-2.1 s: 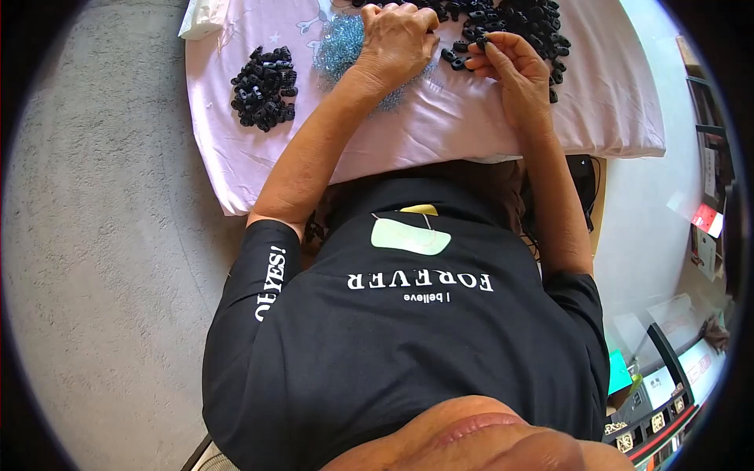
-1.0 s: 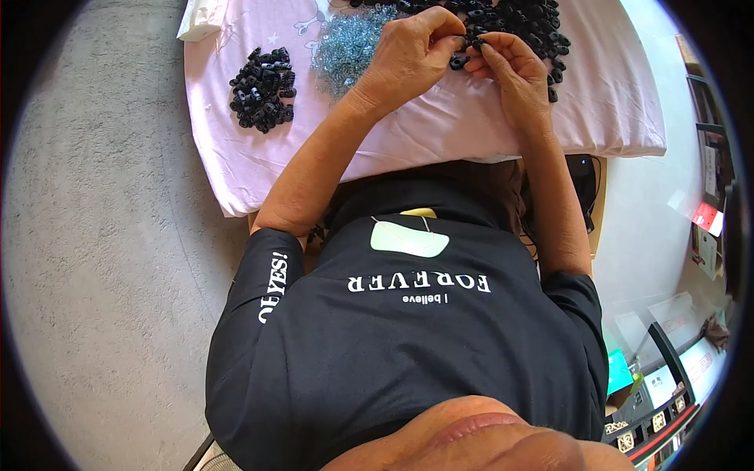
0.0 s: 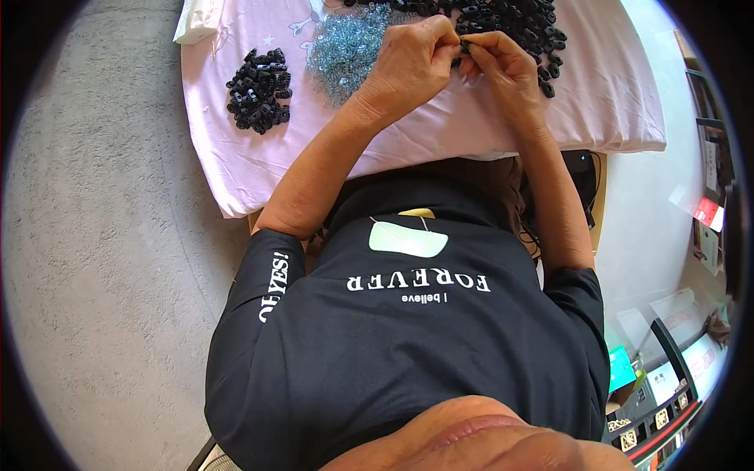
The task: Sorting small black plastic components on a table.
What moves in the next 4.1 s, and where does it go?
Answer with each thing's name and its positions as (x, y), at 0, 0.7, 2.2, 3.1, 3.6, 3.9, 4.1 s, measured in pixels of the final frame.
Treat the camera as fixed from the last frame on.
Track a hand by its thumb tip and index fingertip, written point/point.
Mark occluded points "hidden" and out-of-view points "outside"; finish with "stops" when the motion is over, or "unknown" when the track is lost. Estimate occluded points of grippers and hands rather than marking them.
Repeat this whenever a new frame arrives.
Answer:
small black plastic cord lock: (464, 47) (466, 47) (461, 53) (470, 56) (466, 59) (402, 29) (288, 31)
left hand: (455, 47)/(453, 43) (453, 47)/(451, 43) (451, 56)/(450, 52) (475, 77)/(474, 43) (476, 78)/(474, 50) (416, 39)/(403, 19) (303, 35)/(288, 26)
right hand: (471, 47)/(459, 38) (475, 47)/(466, 40) (468, 52)/(458, 45) (482, 49)/(470, 29) (478, 53)/(466, 33) (486, 46)/(476, 32) (510, 38)/(505, 32)

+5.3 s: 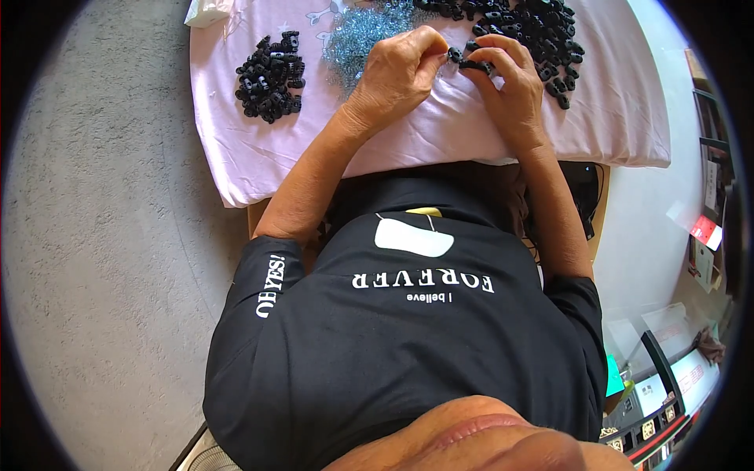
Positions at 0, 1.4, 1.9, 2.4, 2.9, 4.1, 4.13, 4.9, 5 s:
small black plastic cord lock: (469, 65) (494, 50) (508, 42) (509, 42) (532, 40) (511, 40) (511, 40) (502, 42) (496, 44)
left hand: (445, 60)/(441, 52) (470, 43)/(465, 43) (446, 61)/(442, 56) (443, 56)/(439, 50) (441, 48)/(452, 42) (458, 32)/(459, 32) (457, 33)/(460, 32) (476, 34)/(483, 33) (478, 31)/(485, 34)
right hand: (468, 70)/(474, 56) (500, 56)/(492, 46) (515, 51)/(510, 38) (515, 52)/(512, 39) (537, 49)/(535, 32) (519, 49)/(513, 32) (518, 49)/(512, 32) (507, 50)/(500, 33) (504, 51)/(495, 33)

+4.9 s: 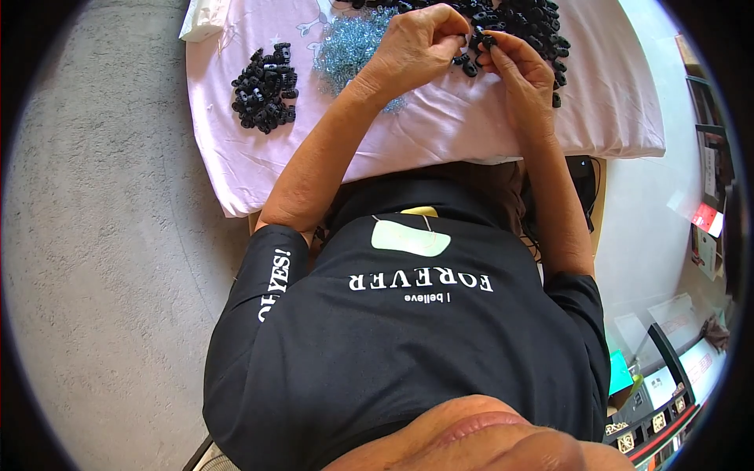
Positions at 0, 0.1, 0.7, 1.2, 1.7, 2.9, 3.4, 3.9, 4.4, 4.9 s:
small black plastic cord lock: (487, 41) (481, 44) (473, 49) (472, 54) (474, 53) (473, 62) (474, 67) (473, 70) (298, 37) hidden
left hand: (460, 35)/(467, 34) (462, 32)/(469, 35) (460, 44)/(464, 42) (461, 52)/(461, 47) (464, 52)/(461, 50) (475, 82)/(478, 54) (481, 87)/(479, 57) (479, 88)/(475, 65) (317, 40)/(300, 28) (387, 29)/(389, 25)
right hand: (492, 49)/(484, 32) (489, 50)/(479, 33) (479, 57)/(470, 41) (480, 58)/(474, 49) (481, 58)/(475, 48) (485, 58)/(471, 39) (485, 57)/(473, 40) (484, 61)/(470, 47) (517, 46)/(508, 36) (491, 48)/(487, 41)

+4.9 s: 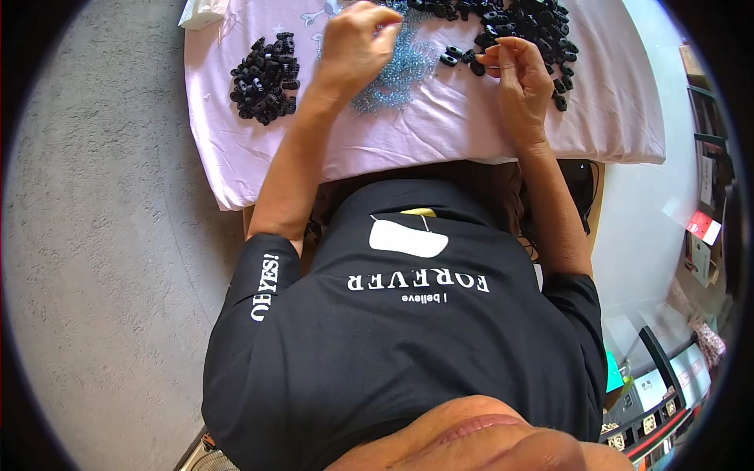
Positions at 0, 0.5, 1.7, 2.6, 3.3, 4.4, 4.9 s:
left hand: (395, 23)/(397, 19) (451, 18)/(451, 20) (429, 34)/(433, 29) (465, 38)/(462, 41) (482, 52)/(476, 47) (467, 44)/(470, 40) (469, 44)/(476, 42)
right hand: (499, 48)/(495, 41) (494, 50)/(488, 36) (491, 52)/(487, 40) (495, 53)/(482, 39) (490, 55)/(478, 45) (499, 48)/(490, 39) (490, 50)/(482, 44)

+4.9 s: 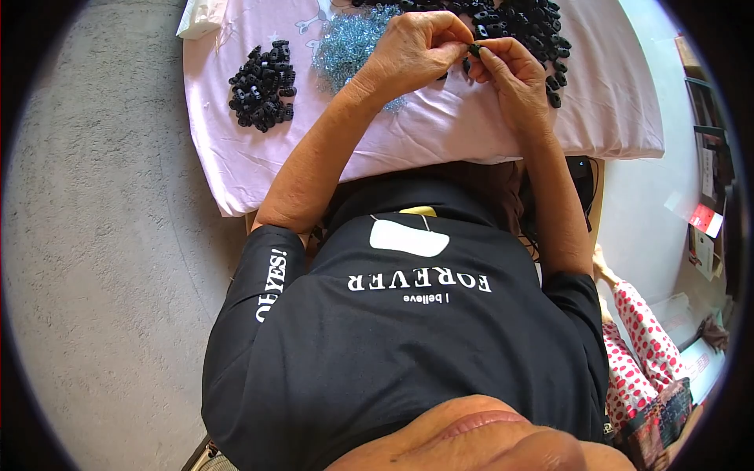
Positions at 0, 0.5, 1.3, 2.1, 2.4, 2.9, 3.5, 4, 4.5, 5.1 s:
small black plastic cord lock: (474, 49) (473, 54) (472, 62) (468, 66) (317, 30) (308, 38) (295, 49) stops
small black plastic cord lock: (442, 77) (442, 77) (442, 77) (442, 77) (442, 77) (442, 77) (485, 40) (488, 45) (512, 41) (480, 46)
left hand: (462, 45)/(469, 43) (464, 50)/(468, 48) (470, 74)/(482, 57) (473, 79)/(477, 57) (334, 39)/(319, 29) (342, 40)/(344, 35) (433, 57)/(431, 54) (444, 45)/(443, 38) (442, 61)/(445, 54) (451, 31)/(456, 27)
right hand: (483, 50)/(475, 45) (478, 56)/(473, 49) (484, 57)/(475, 42) (477, 59)/(466, 40) (489, 50)/(478, 40) (469, 56)/(467, 46) (483, 49)/(484, 40) (486, 52)/(490, 37) (510, 47)/(512, 33) (478, 55)/(481, 39)

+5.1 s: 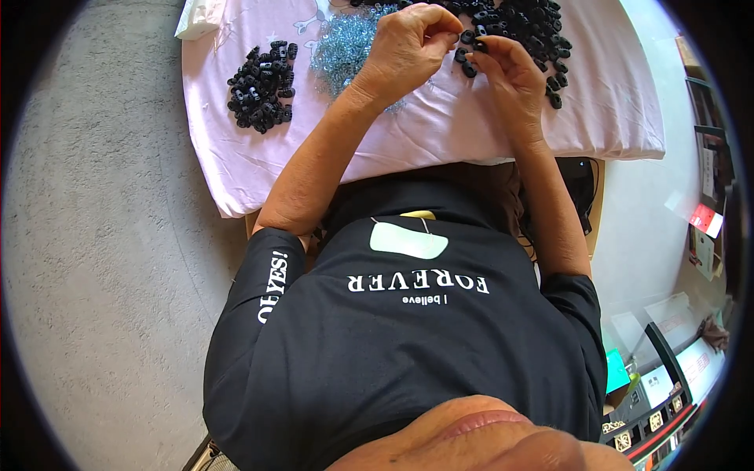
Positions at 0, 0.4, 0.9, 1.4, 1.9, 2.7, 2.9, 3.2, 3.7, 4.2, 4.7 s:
left hand: (450, 31)/(456, 27) (463, 38)/(465, 23) (473, 35)/(478, 19) (458, 15)/(454, 14) (469, 33)/(474, 27) (451, 33)/(453, 34) (453, 33)/(455, 32) (463, 38)/(468, 37) (461, 38)/(463, 37) (461, 43)/(464, 40) (459, 48)/(459, 48)

